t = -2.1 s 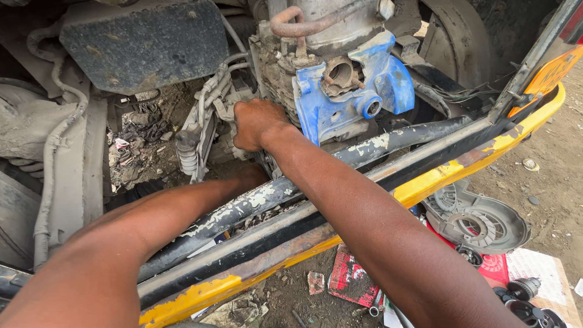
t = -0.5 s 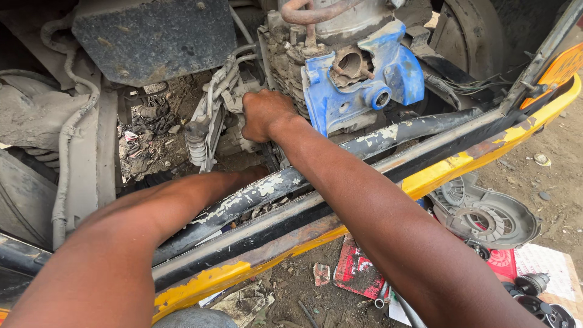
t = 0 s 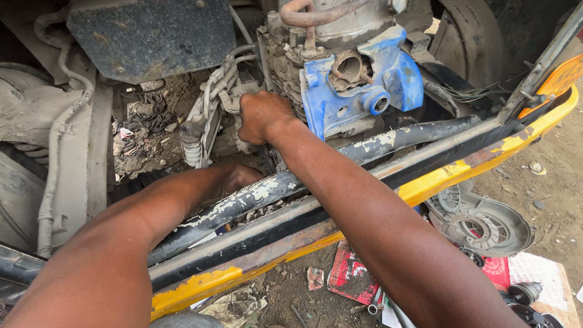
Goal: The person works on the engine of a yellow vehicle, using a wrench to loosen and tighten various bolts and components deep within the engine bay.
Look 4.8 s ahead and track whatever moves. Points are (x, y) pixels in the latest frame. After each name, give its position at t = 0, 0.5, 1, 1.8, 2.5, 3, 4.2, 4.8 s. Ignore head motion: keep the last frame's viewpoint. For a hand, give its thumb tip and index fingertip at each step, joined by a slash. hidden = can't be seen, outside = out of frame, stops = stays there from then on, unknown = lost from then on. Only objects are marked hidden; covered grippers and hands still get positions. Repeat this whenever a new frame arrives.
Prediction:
silver ring wrench: hidden hidden hidden (430, 255) (415, 237) (431, 251) (252, 94) (227, 99)
left hand: (265, 190)/(263, 196) (267, 191)/(265, 193) (246, 137)/(241, 129) (442, 205)/(449, 195) (412, 230)/(409, 226) (435, 229)/(434, 222) (251, 151)/(251, 151) (263, 198)/(276, 198)
right hand: (248, 133)/(249, 112) (249, 133)/(248, 113) (247, 109)/(239, 86) (468, 240)/(469, 228) (403, 260)/(415, 248) (427, 249)/(424, 251) (235, 108)/(250, 105) (237, 117)/(240, 111)

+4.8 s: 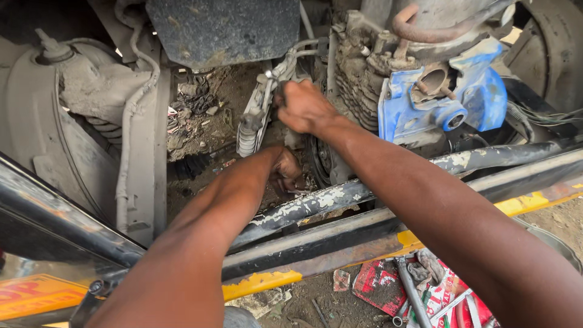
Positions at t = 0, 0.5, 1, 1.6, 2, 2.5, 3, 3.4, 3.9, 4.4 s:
silver ring wrench: (278, 91) (284, 86) (287, 85) (289, 85) (288, 85) (296, 131) (294, 151) (297, 150) (295, 155) (295, 157)
left hand: (297, 194)/(308, 196) (305, 189)/(311, 187) (310, 193)/(315, 192) (306, 184)/(314, 183) (309, 185)/(315, 183) (306, 182)/(310, 181) (301, 188)/(314, 184) (303, 190)/(316, 184) (297, 190)/(310, 183) (302, 196)/(315, 185)
right hand: (287, 112)/(290, 105) (290, 108)/(295, 102) (291, 106)/(301, 97) (295, 105)/(299, 104) (291, 105)/(297, 101) (298, 111)/(302, 114) (288, 122)/(298, 130) (292, 117)/(299, 123) (288, 131)/(295, 134) (290, 130)/(293, 118)

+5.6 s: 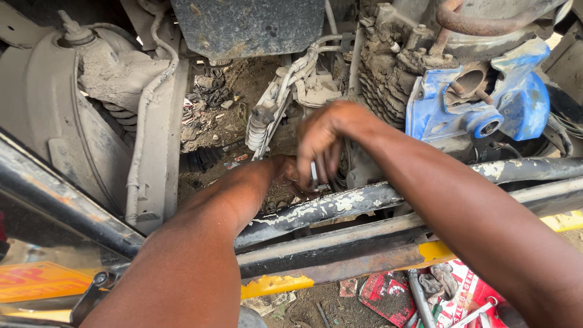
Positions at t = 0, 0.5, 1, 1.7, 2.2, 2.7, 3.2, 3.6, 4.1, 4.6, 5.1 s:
silver ring wrench: (313, 170) hidden hidden (314, 172) (316, 148) (315, 156) (314, 154) (314, 155) (313, 156) hidden hidden
left hand: (313, 189)/(324, 185) (325, 186)/(333, 184) (324, 182)/(328, 181) (326, 188)/(328, 187) (324, 157)/(320, 181) (329, 155)/(327, 181) (323, 180)/(326, 182) (323, 177)/(323, 180) (326, 168)/(327, 175) (329, 176)/(331, 177) (329, 176)/(321, 184)
right hand: (310, 178)/(318, 172) (314, 208)/(311, 205) (315, 208)/(308, 203) (327, 162)/(313, 147) (317, 134)/(320, 113) (319, 134)/(317, 123) (311, 140)/(312, 133) (314, 128)/(313, 117) (309, 133)/(312, 122) (319, 191)/(323, 192) (322, 194)/(316, 199)

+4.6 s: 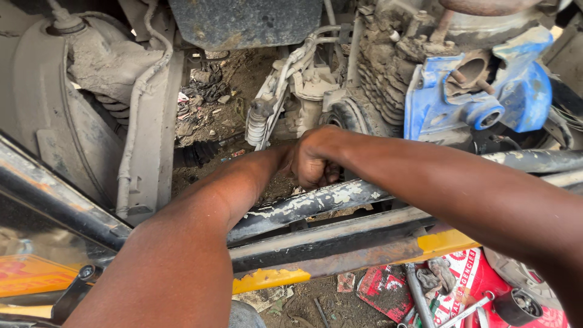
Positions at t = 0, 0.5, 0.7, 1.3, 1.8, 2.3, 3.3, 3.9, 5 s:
silver ring wrench: hidden hidden hidden hidden hidden (316, 154) (329, 150) (331, 151) (315, 127)
left hand: (327, 171)/(329, 171) (327, 170)/(319, 178) (326, 171)/(313, 182) (336, 179)/(318, 195) (331, 169)/(318, 178) (331, 183)/(324, 182) (315, 186)/(312, 183) (325, 184)/(320, 176) (320, 194)/(313, 191)
right hand: (317, 186)/(321, 187) (319, 189)/(314, 194) (323, 192)/(315, 200) (322, 189)/(318, 188) (308, 186)/(318, 186) (328, 137)/(321, 117) (330, 137)/(327, 110) (330, 134)/(325, 113) (319, 100)/(315, 80)

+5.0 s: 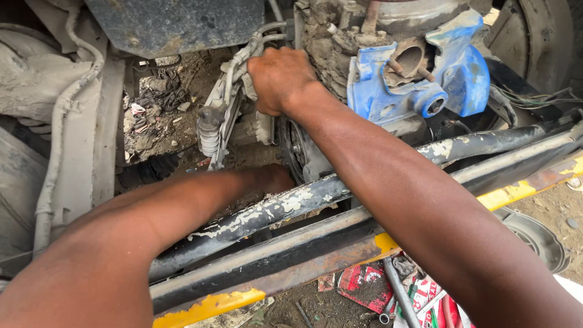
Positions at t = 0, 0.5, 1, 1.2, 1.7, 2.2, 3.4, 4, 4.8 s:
left hand: (291, 194)/(285, 191) (292, 191)/(278, 193) (294, 188)/(283, 192) (289, 187)/(284, 195) (285, 178)/(277, 177) (292, 187)/(282, 192) (283, 184)/(279, 185) (287, 183)/(281, 188) (291, 180)/(284, 174)

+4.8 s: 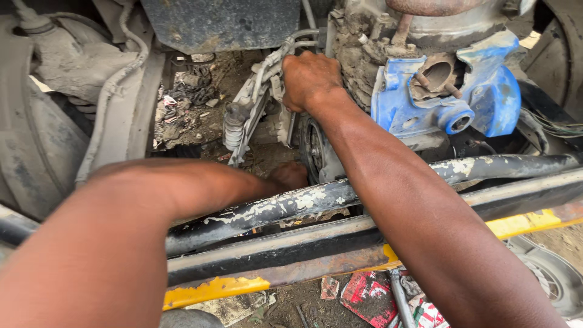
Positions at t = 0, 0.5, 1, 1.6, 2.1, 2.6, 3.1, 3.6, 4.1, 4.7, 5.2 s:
silver ring wrench: (292, 124) (292, 122) (292, 123) (290, 122) (289, 123) (288, 122) (287, 121) (297, 126) (295, 149) (294, 149) (292, 157)
left hand: (308, 185)/(301, 179) (304, 189)/(300, 193) (303, 189)/(297, 195) (301, 184)/(293, 183) (303, 185)/(299, 187) (304, 189)/(292, 192) (309, 189)/(299, 182) (297, 193)/(297, 194) (293, 191)/(302, 194) (297, 189)/(301, 191) (299, 190)/(302, 192)
right hand: (297, 100)/(295, 80) (298, 102)/(294, 81) (300, 102)/(296, 79) (295, 100)/(293, 79) (299, 101)/(295, 79) (296, 100)/(293, 77) (292, 103)/(296, 75) (306, 106)/(308, 98) (291, 130)/(299, 126) (301, 125)/(301, 117) (287, 149)/(295, 142)

